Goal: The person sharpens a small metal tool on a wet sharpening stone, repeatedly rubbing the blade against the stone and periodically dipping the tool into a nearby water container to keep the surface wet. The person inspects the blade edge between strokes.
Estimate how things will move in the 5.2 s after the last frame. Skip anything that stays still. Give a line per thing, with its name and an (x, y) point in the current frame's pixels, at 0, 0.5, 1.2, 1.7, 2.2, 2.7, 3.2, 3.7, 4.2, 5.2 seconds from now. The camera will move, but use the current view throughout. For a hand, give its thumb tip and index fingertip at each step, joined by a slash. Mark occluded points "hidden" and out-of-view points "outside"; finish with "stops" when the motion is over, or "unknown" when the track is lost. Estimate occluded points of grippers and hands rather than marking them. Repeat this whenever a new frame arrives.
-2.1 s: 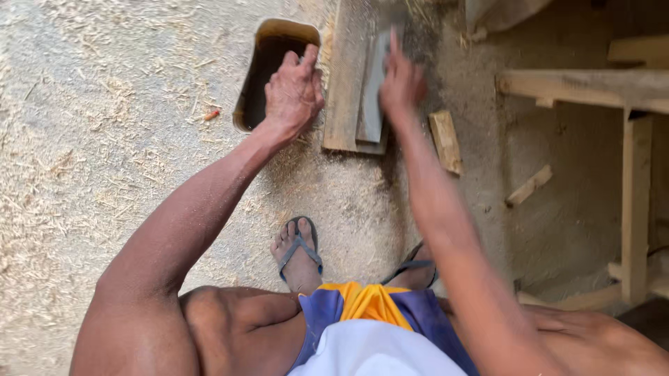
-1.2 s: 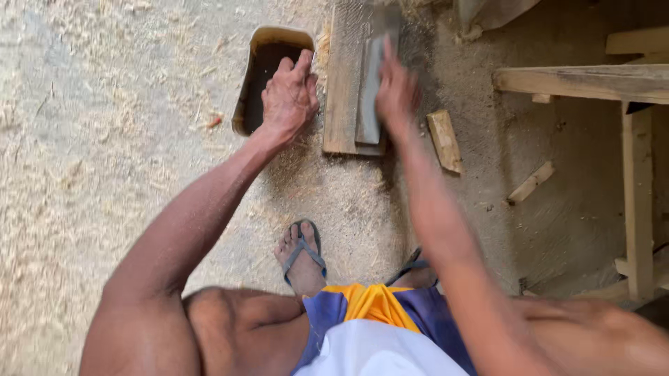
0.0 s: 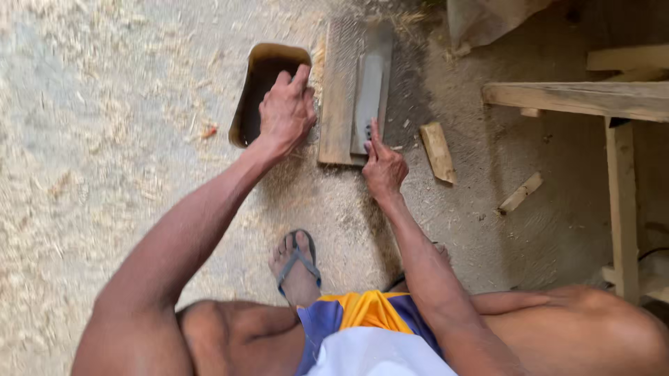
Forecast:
slotted metal planer blade: (369, 133) (386, 100) (415, 45) (284, 15) (294, 65) (292, 55) (290, 44) (364, 77) (378, 105) (381, 129)
second metal planer blade: hidden hidden hidden outside outside outside (281, 29) (343, 68) (361, 98) (271, 71)
left hand: (309, 92)/(306, 69) (311, 92)/(309, 73) (316, 75)/(300, 60) outside (217, 1)/outside (239, 2)/outside (257, 4)/outside (342, 74)/(342, 66) (358, 105)/(357, 98) (275, 73)/(289, 55)
right hand: (368, 126)/(374, 100) (378, 91)/(379, 63) (411, 36)/(404, 42) (293, 30)/(283, 2) (288, 79)/(290, 70) (276, 87)/(278, 85) (295, 47)/(286, 38) (363, 80)/(376, 63) (376, 109)/(389, 97) (381, 120)/(386, 108)

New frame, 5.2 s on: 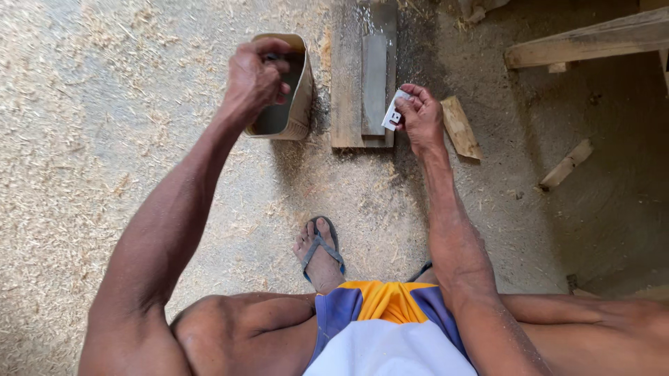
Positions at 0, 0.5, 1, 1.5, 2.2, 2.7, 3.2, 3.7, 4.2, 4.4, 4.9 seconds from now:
slotted metal planer blade: (396, 110) (389, 127) (382, 133) hidden hidden hidden (379, 138) (374, 50) (375, 43) (375, 40) (376, 33)
second metal planer blade: (276, 63) (307, 49) (341, 33) (375, 193) hidden hidden hidden hidden hidden hidden hidden
left hand: (279, 64)/(292, 45) (295, 102)/(284, 98) (335, 41)/(344, 21) (443, 227)/(421, 182) (403, 165)/(397, 137) (319, 86)/(355, 63) (332, 105)/(352, 99) (332, 115)/(341, 119) (332, 111)/(345, 118) (331, 108)/(346, 113) (326, 109)/(338, 114)
right hand: (394, 100)/(399, 87) (384, 139)/(394, 108) (385, 116)/(387, 95) (399, 104)/(383, 83) (393, 95)/(381, 80) (386, 74)/(377, 60) (384, 99)/(372, 86) (387, 66)/(371, 59) (383, 73)/(371, 62) (386, 84)/(372, 69) (380, 59)/(372, 45)

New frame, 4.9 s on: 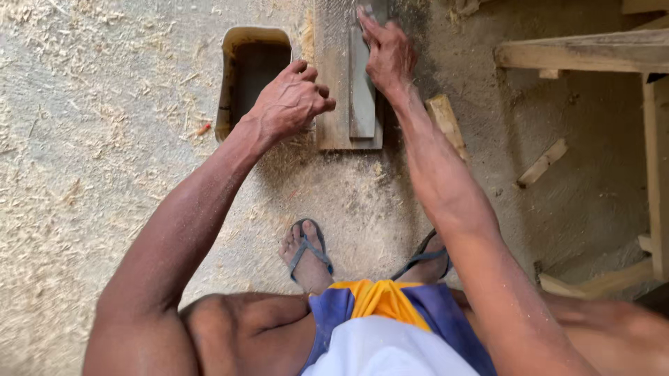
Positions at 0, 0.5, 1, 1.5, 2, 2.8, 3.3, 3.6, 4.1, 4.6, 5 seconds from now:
left hand: (311, 104)/(324, 109) (319, 102)/(337, 105) (315, 105)/(332, 108) (309, 103)/(324, 108) (312, 102)/(333, 106) (323, 101)/(335, 107) (319, 105)/(330, 112) (325, 102)/(334, 107) (313, 99)/(325, 106) (314, 107)/(331, 107) (313, 97)/(334, 103)
right hand: (368, 47)/(360, 31) (374, 97)/(359, 82) (376, 89)/(359, 73) (371, 44)/(359, 26) (370, 99)/(358, 81) (373, 101)/(361, 84) (374, 59)/(358, 42) (373, 95)/(357, 77) (374, 48)/(363, 35) (371, 76)/(361, 62) (372, 89)/(357, 69)

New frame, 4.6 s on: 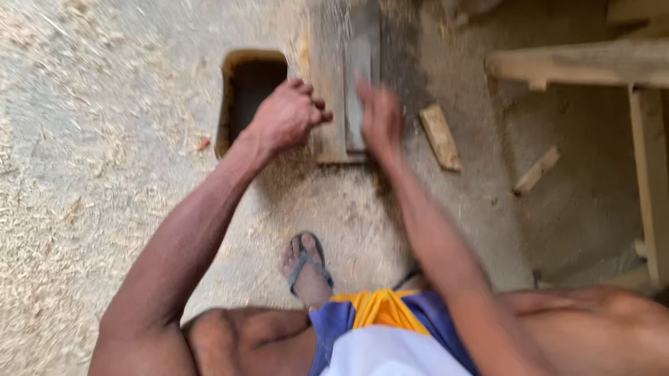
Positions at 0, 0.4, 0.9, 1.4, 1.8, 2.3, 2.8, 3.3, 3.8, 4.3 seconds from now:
slotted metal planer blade: hidden hidden hidden (358, 34) (358, 33) hidden hidden hidden (358, 126) hidden
left hand: (311, 121)/(328, 120) (310, 112)/(330, 117) (317, 117)/(329, 121) (313, 118)/(326, 121) (327, 100)/(341, 94) (264, 87)/(263, 85) (332, 52)/(339, 44) (365, 63)/(376, 55) (314, 117)/(332, 114) (318, 114)/(327, 112)
right hand: (367, 89)/(356, 76) (367, 102)/(352, 83) (370, 99)/(351, 80) (368, 64)/(355, 52) (361, 57)/(348, 43) (364, 97)/(354, 86) (364, 98)/(347, 82) (355, 75)/(356, 80) (366, 127)/(353, 101) (365, 70)/(353, 53)

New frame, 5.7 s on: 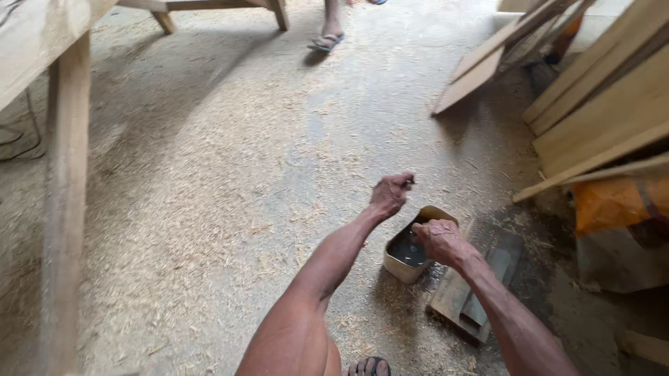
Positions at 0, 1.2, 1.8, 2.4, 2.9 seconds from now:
slotted metal planer blade: (415, 231) (430, 238) (492, 312) (493, 314) (477, 315)
second metal planer blade: (410, 182) (424, 185) hidden hidden hidden
left hand: (412, 178)/(421, 171) (418, 188)/(431, 175) (487, 284)/(498, 282) (481, 294)/(484, 294) (462, 290)/(463, 286)
right hand: (420, 234)/(415, 232) (422, 241)/(435, 244) (502, 296)/(483, 295) (513, 301)/(488, 304) (492, 300)/(475, 294)

